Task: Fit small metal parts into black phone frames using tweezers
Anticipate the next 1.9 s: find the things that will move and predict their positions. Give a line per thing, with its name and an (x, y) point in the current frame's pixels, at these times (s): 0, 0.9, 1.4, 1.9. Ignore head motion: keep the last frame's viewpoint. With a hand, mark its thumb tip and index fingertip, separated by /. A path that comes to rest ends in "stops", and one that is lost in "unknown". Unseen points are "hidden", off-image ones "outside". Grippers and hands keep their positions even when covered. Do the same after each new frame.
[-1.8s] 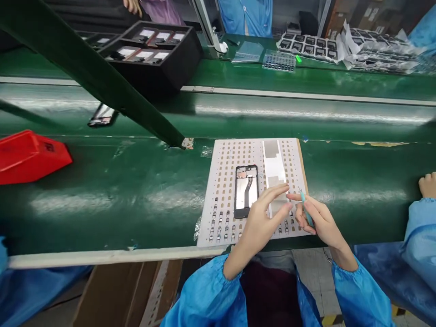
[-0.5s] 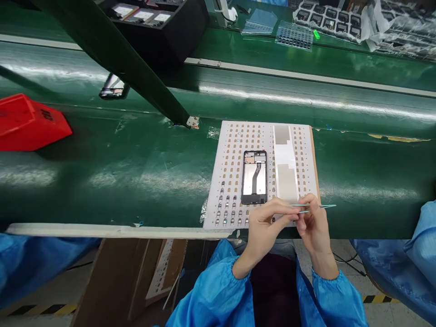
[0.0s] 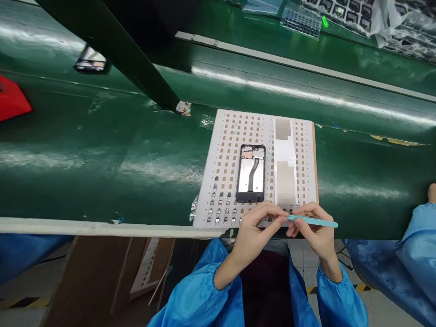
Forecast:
teal tweezers: (311, 221) (329, 208) (329, 210) (325, 210)
right hand: (294, 221)/(294, 216) (313, 205)/(315, 208) (313, 205)/(314, 207) (314, 209)/(317, 208)

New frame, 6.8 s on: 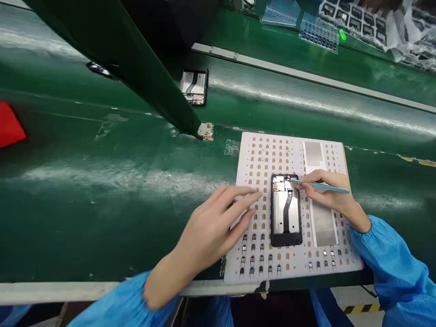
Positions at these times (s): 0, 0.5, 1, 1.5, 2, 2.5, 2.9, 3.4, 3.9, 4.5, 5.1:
teal tweezers: (323, 187) (321, 181) (320, 194) (319, 193) (320, 189) (351, 176) (348, 163) (347, 167) (347, 166) (350, 171) (320, 183)
left hand: (245, 210)/(258, 200) (277, 184)/(284, 179) (275, 185)/(282, 179) (272, 185)/(285, 178) (274, 185)/(286, 178) (289, 181)/(298, 175) (309, 181)/(317, 169) (308, 182)/(318, 170) (308, 181)/(317, 170) (293, 172)/(302, 165) (279, 179)/(286, 174)
right hand: (304, 186)/(303, 189) (303, 181)/(304, 185) (304, 186)/(301, 191) (303, 186)/(301, 191) (305, 187)/(305, 189) (338, 172)/(338, 175) (333, 160)/(333, 165) (332, 161)/(332, 166) (332, 162)/(331, 165) (327, 169)/(329, 169) (301, 183)/(302, 183)

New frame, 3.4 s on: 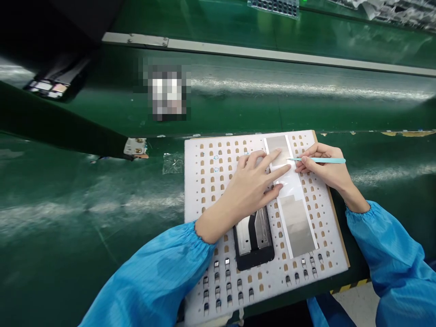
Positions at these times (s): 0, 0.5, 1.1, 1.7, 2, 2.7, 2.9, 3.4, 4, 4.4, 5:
teal tweezers: (318, 160) (318, 159) (313, 172) (286, 187) (286, 187) (288, 189) (286, 189) (284, 195) (280, 198) (281, 199) (353, 208)
left hand: (278, 184)/(289, 168) (279, 184)/(288, 168) (251, 180)/(262, 169) (239, 190)/(247, 183) (237, 191)/(247, 182) (236, 193)/(249, 187) (236, 192)/(249, 187) (238, 193)/(249, 186) (240, 194)/(251, 185) (238, 194)/(251, 183) (263, 217)/(235, 186)
right hand: (298, 157)/(303, 160) (298, 159)/(302, 160) (286, 173)/(290, 172) (264, 192)/(265, 191) (264, 191)/(265, 191) (266, 191)/(267, 192) (263, 193)/(266, 193) (263, 196)/(262, 200) (259, 200)/(258, 204) (260, 199)/(260, 206) (333, 201)/(336, 191)

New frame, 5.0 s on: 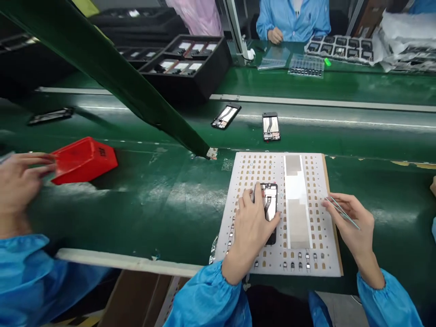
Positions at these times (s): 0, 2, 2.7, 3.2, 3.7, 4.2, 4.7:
teal tweezers: (342, 213) hidden (310, 196) (293, 192) (295, 192) stops
black phone frame: (267, 213) (369, 116) hidden hidden hidden hidden hidden
black phone frame: (271, 126) (303, 151) (268, 231) (268, 235) stops
left hand: (274, 211)/(259, 184) (289, 160)/(303, 145) (255, 241)/(281, 239) (259, 203)/(262, 205) (260, 203)/(263, 204) (261, 202)/(262, 206) (262, 195)/(259, 193)

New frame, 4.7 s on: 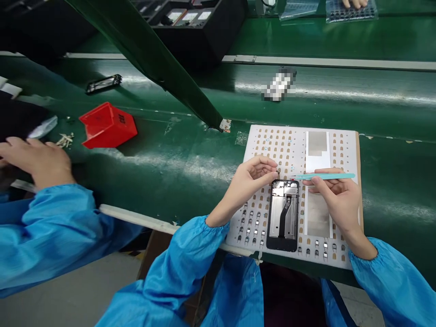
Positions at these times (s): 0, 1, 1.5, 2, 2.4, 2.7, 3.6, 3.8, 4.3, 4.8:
teal tweezers: (325, 176) (364, 197) (328, 193) (326, 188) (326, 190) (326, 189) hidden hidden hidden (220, 199)
black phone frame: (280, 84) (280, 84) (280, 84) (280, 84) (280, 84) (280, 84) (307, 85) (311, 87) (313, 87) (215, 203)
small dark metal part: (278, 170) (289, 180) (302, 188) (305, 190) (302, 190) (303, 189) (237, 139) (239, 137) (235, 135) (165, 145)
left hand: (280, 174)/(277, 171) (292, 177)/(289, 182) (306, 189)/(301, 191) (307, 191)/(303, 195) (307, 190)/(300, 192) (308, 190)/(302, 192) (235, 139)/(235, 140) (236, 140)/(236, 142) (233, 139)/(235, 140) (162, 147)/(166, 148)
right hand: (312, 178)/(314, 174) (334, 186)/(330, 181) (307, 190)/(305, 192) (309, 192)/(310, 198) (306, 193)/(308, 198) (304, 192)/(308, 196) (312, 85)/(329, 90) (294, 84)/(317, 83) (305, 85)/(318, 91) (238, 205)/(223, 185)

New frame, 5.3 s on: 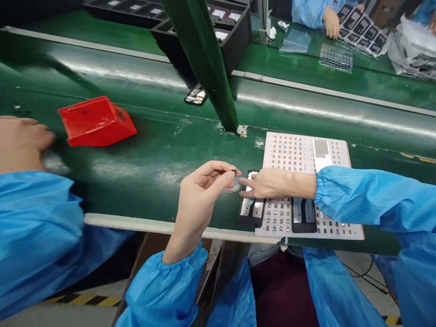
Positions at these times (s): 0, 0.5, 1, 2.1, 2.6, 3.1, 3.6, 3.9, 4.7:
teal tweezers: (300, 185) (360, 176) (341, 167) (331, 180) (321, 179) (320, 180) (320, 179) (319, 179) (328, 179)
small dark metal part: (235, 172) (304, 175) (306, 176) hidden hidden hidden hidden hidden hidden
left hand: (234, 175)/(230, 177) (304, 176)/(304, 178) (305, 176)/(306, 179) (297, 176)/(303, 176) (293, 175)/(299, 178) (294, 178)/(299, 179) (292, 185)/(301, 182) (295, 187)/(301, 182) (296, 179)/(302, 176)
right hand: (263, 185)/(243, 193) (350, 179)/(333, 183) (339, 168)/(328, 176) (328, 176)/(317, 180) (319, 184)/(309, 181) (318, 182)/(309, 181) (318, 183)/(309, 182) (318, 182)/(308, 182) (324, 176)/(313, 178)

